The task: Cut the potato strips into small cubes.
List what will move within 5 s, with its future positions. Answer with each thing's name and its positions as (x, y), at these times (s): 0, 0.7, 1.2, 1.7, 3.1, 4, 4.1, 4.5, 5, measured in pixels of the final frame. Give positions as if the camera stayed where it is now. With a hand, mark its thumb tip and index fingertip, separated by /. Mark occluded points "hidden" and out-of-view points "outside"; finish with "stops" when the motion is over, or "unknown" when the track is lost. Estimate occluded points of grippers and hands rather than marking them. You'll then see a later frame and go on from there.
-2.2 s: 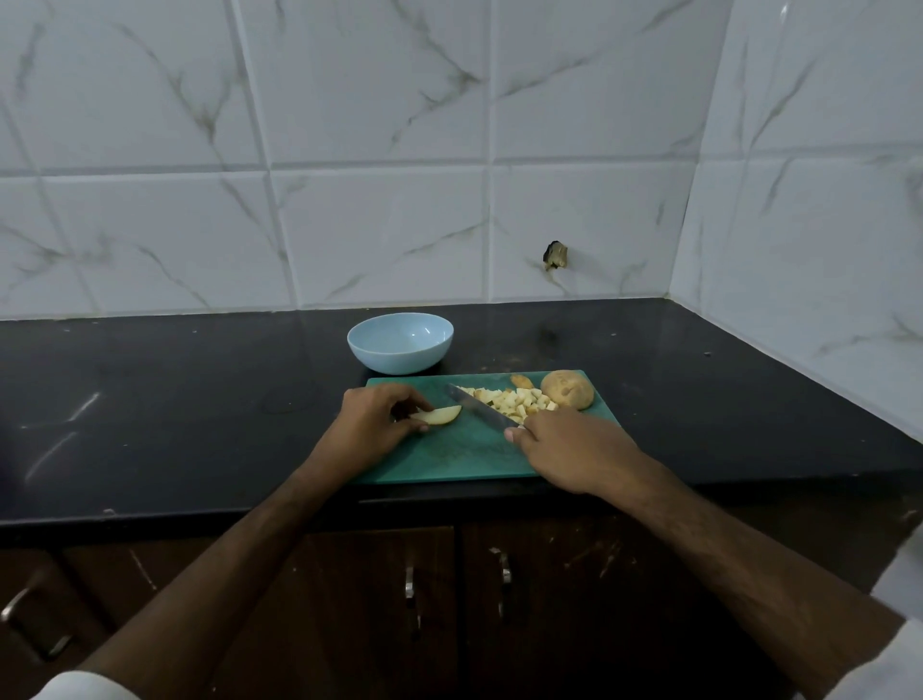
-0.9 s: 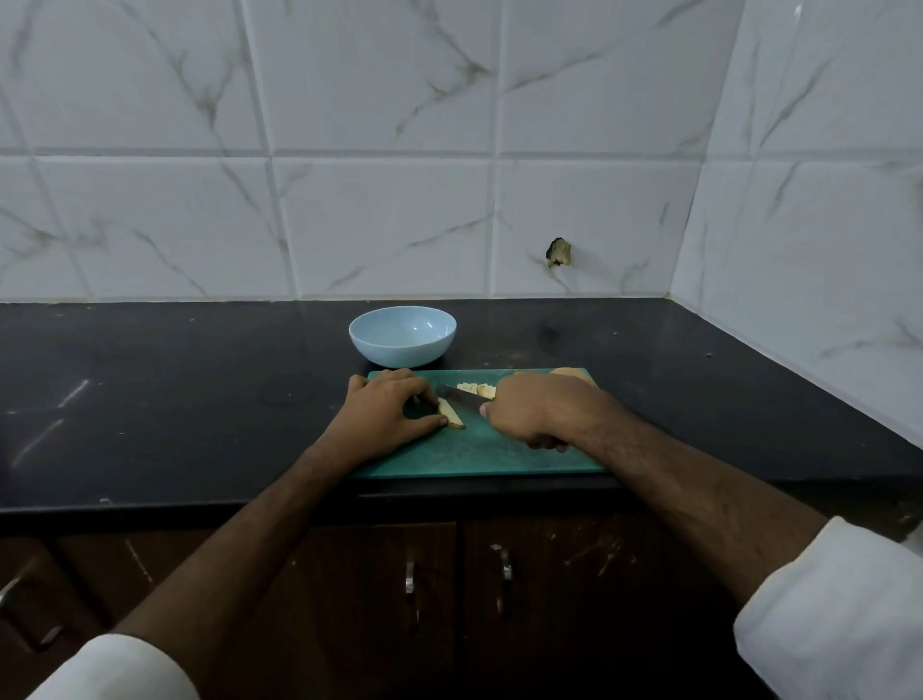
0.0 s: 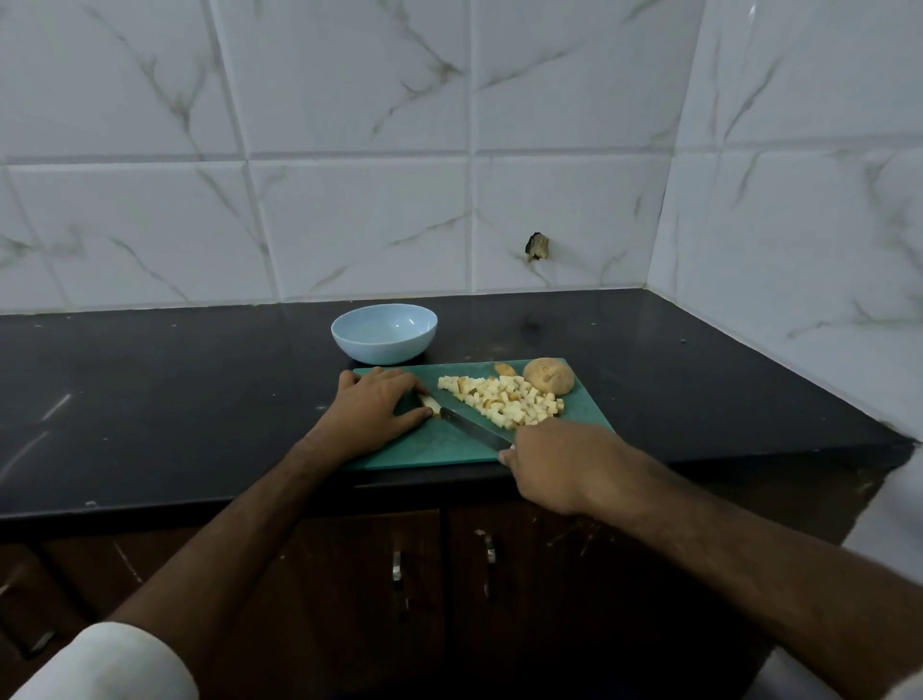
kitchen knife: (476, 432) (480, 409) (477, 391) (468, 421) (452, 404) (442, 425) (444, 419) (448, 424) (447, 429)
pale potato slice: (430, 404) (436, 412) (433, 406) (427, 412) (421, 416) stops
left hand: (431, 406)/(424, 393) (422, 404)/(428, 401) (418, 409)/(420, 404) (412, 418)/(420, 410) (413, 425)/(411, 420) (412, 424)/(405, 406) (412, 426)/(404, 405) (416, 422)/(411, 416) (414, 420)/(407, 417)
right hand: (496, 456)/(525, 473) (498, 422)/(521, 439) (497, 405)/(524, 432) (483, 442)/(505, 452) (473, 423)/(503, 446) (455, 439)/(480, 456) (457, 432)/(483, 448) (464, 438)/(494, 462) (463, 445)/(487, 458)

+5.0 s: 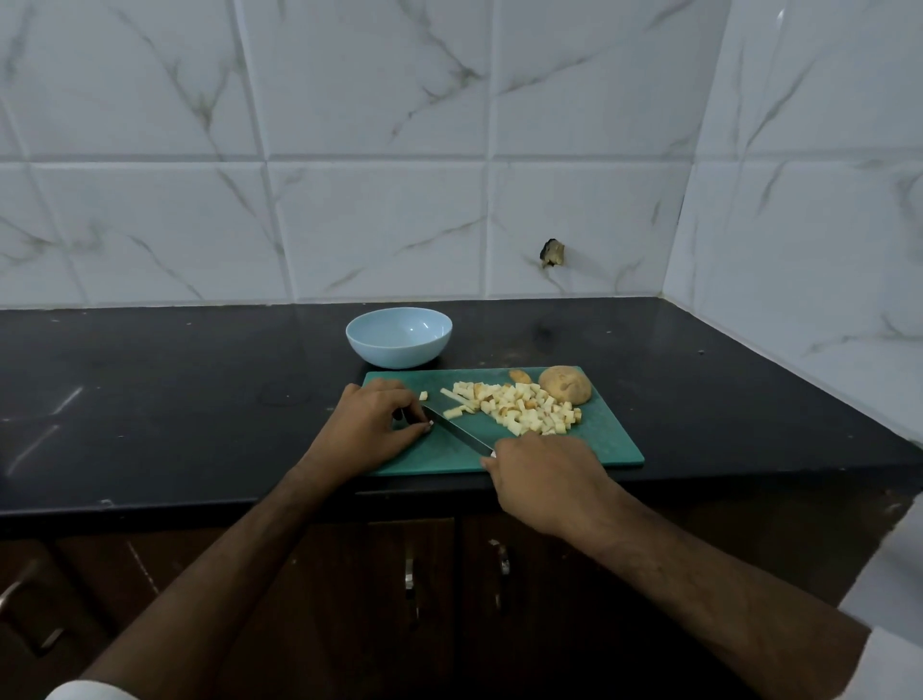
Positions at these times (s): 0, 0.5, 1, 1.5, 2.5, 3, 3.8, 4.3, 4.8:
kitchen knife: (464, 436) (471, 445) (477, 437) (474, 436) (473, 399) (477, 416) (455, 422) (459, 426) (463, 420)
pale potato strip: (453, 395) (453, 395) (462, 400) (461, 400) (428, 407) (429, 413) stops
left hand: (429, 425)/(422, 422) (409, 396)/(437, 387) (448, 394)/(447, 388) (447, 398)/(448, 393) (411, 419)/(417, 408) (415, 424)/(422, 417) (418, 425)/(411, 420) (417, 427)/(417, 423) (415, 426)/(419, 422)
right hand: (481, 453)/(503, 466) (493, 463)/(531, 490) (492, 452)/(522, 474) (488, 449)/(516, 469) (491, 407)/(518, 433) (491, 425)/(517, 443) (474, 440)/(501, 462) (477, 443)/(499, 454) (479, 441)/(505, 460)

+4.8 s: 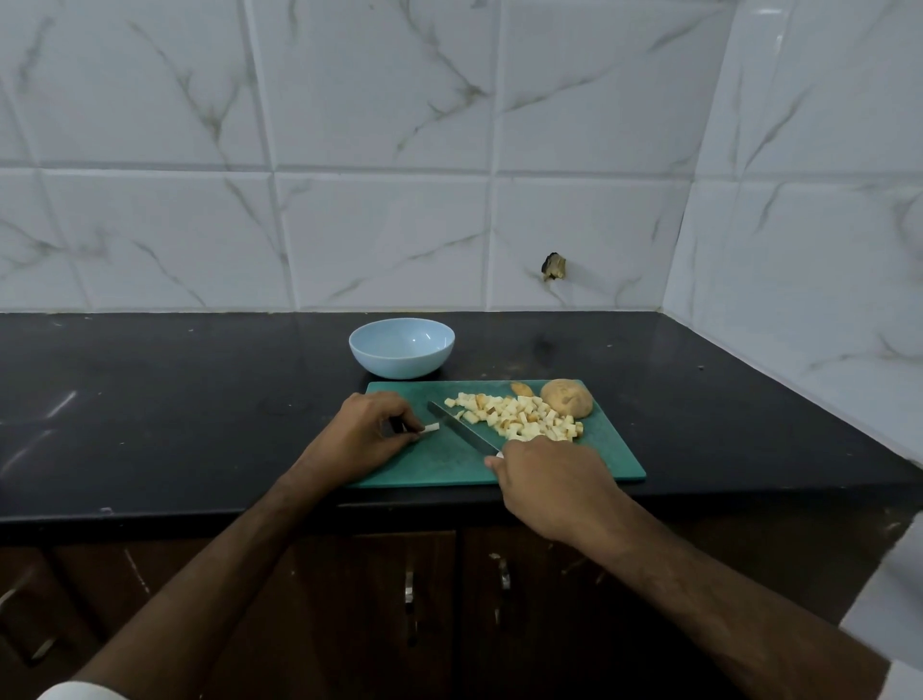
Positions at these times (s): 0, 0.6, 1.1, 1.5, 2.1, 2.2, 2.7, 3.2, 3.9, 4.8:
kitchen knife: (467, 433) (456, 439) (473, 449) (514, 436) (531, 441) (545, 439) (591, 320) (604, 319) (593, 322) (492, 424)
brown-skinned potato slice: (522, 388) (522, 388) (522, 388) (522, 388) (522, 388) (522, 388) (522, 388) (526, 389) (472, 391) (428, 447)
left hand: (418, 438)/(422, 434) (417, 438)/(415, 437) (418, 437)/(416, 432) (431, 439)/(437, 413) (445, 431)/(488, 421) (449, 432)/(479, 420) (472, 417)/(484, 393) (516, 388)/(530, 385) (463, 400)/(471, 388) (417, 445)/(432, 435)
right hand: (483, 454)/(508, 474) (474, 459)/(501, 487) (495, 463)/(528, 485) (539, 450)/(565, 454) (559, 448)/(582, 443) (582, 443)/(602, 440) (602, 355)/(598, 390) (609, 356)/(600, 390) (603, 358)/(596, 392) (517, 429)/(542, 444)

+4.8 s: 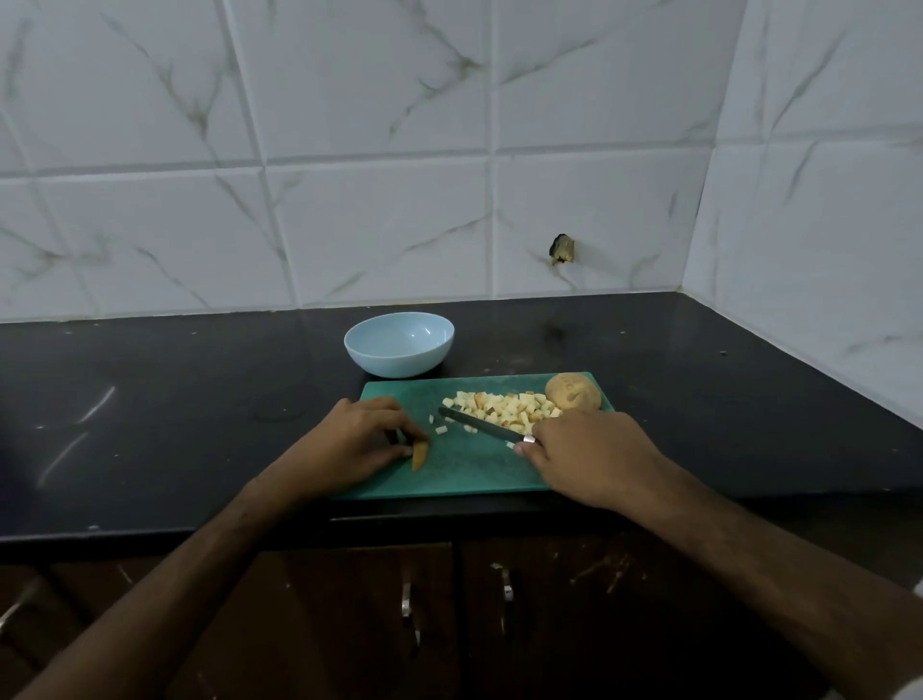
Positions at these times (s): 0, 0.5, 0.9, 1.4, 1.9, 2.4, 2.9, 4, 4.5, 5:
kitchen knife: (487, 427) (485, 421) (470, 433) (468, 433) (465, 441) (479, 456) (474, 424) (485, 451) (469, 450) (453, 442)
brown-skinned potato slice: (420, 453) (428, 449) (447, 442) (448, 441) (449, 444) (443, 445) (439, 434) (430, 436) (425, 437) (420, 438)
left hand: (409, 451)/(425, 440) (423, 451)/(422, 438) (437, 438)/(433, 434) (438, 437)/(436, 434) (436, 439)/(433, 436) (429, 447)/(427, 442) (431, 440)/(425, 433) (432, 440)/(415, 440) (428, 434)/(407, 436) (418, 434)/(402, 437)
right hand: (513, 434)/(543, 447) (508, 430)/(540, 446) (493, 445)/(528, 473) (487, 444)/(526, 470) (479, 459)/(503, 471) (507, 481)/(525, 486) (497, 438)/(536, 462) (509, 456)/(549, 475) (482, 467)/(515, 476) (475, 453)/(513, 469)

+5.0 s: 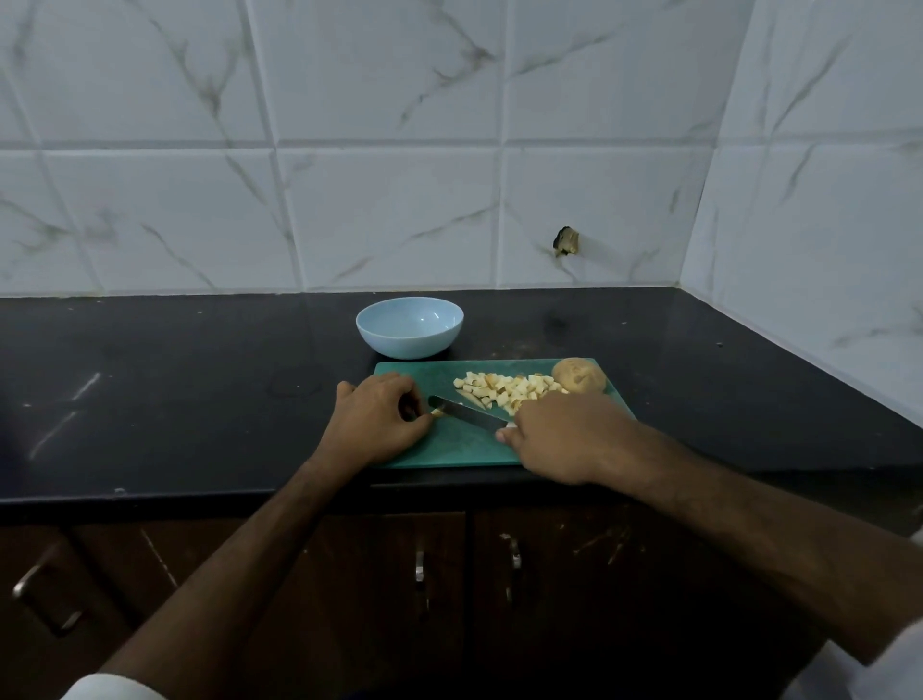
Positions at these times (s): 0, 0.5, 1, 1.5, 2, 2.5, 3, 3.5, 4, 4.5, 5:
kitchen knife: (472, 414) (478, 409) (458, 423) (465, 437) (509, 418) (475, 429) (476, 421) (494, 414) (497, 399) (487, 392) (484, 412)
thin skin-on potato strip: (472, 398) (472, 398) (472, 398) (472, 398) (474, 397) (476, 396) (478, 395) (477, 390) (464, 358) (445, 402) (440, 404)
left hand: (433, 410)/(417, 412) (418, 410)/(412, 411) (422, 416)/(414, 419) (423, 416)/(411, 417) (439, 401)/(456, 396) (461, 392)/(473, 392) (469, 386)/(474, 384) (471, 388)/(475, 385) (453, 369)/(448, 367) (435, 409)/(439, 404) (432, 414)/(436, 405)
right hand: (493, 424)/(527, 441) (502, 421)/(542, 446) (480, 435)/(511, 457) (483, 453)/(521, 473) (536, 435)/(575, 468) (496, 443)/(533, 467) (500, 433)/(533, 453) (512, 426)/(539, 443) (518, 409)/(549, 434) (507, 402)/(538, 430) (504, 425)/(531, 439)

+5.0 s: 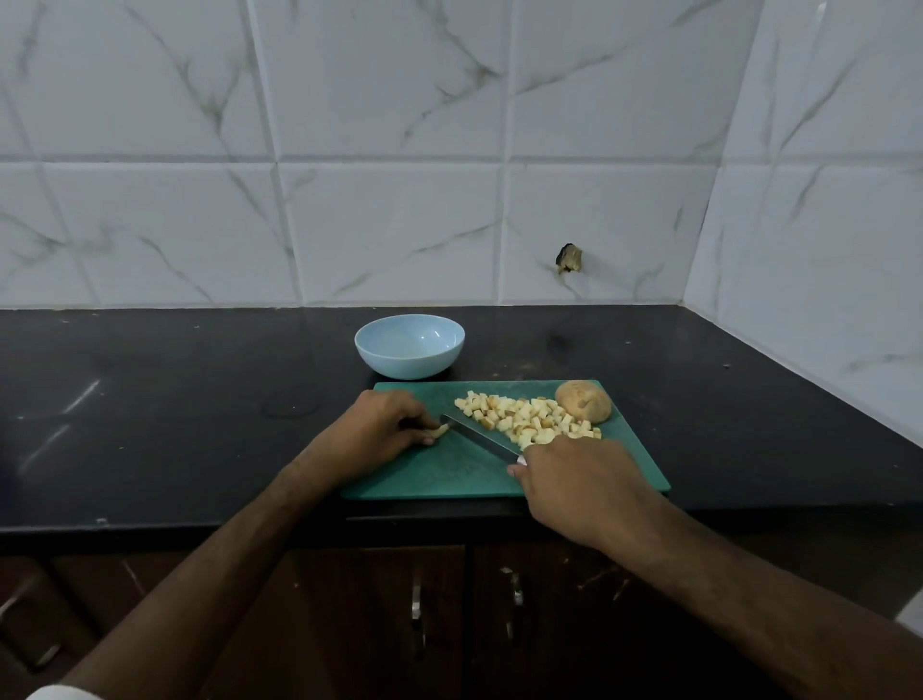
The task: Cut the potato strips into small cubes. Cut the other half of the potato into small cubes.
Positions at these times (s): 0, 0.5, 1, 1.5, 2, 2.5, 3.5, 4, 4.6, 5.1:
kitchen knife: (486, 440) (490, 426) (486, 442) (484, 439) (482, 444) (471, 452) (645, 321) (652, 319) (640, 324) (535, 370)
unpeeled potato half: (583, 401) (583, 401) (583, 401) (583, 401) (583, 401) (583, 401) (583, 401) (589, 402) (532, 352) (414, 418)
left hand: (432, 439)/(436, 430) (435, 437)/(440, 429) (436, 438)/(442, 428) (433, 438)/(437, 432) (437, 435)/(423, 433) (436, 432)/(425, 433) (508, 378)/(518, 366) (600, 419)/(588, 376) (540, 377)/(532, 331) (430, 432)/(411, 388)
right hand: (507, 455)/(535, 469) (512, 439)/(543, 465) (508, 463)/(536, 481) (505, 459)/(543, 491) (503, 458)/(528, 484) (485, 477)/(510, 496) (651, 359)/(644, 399) (657, 358)/(649, 396) (642, 362)/(635, 397) (570, 402)/(586, 428)

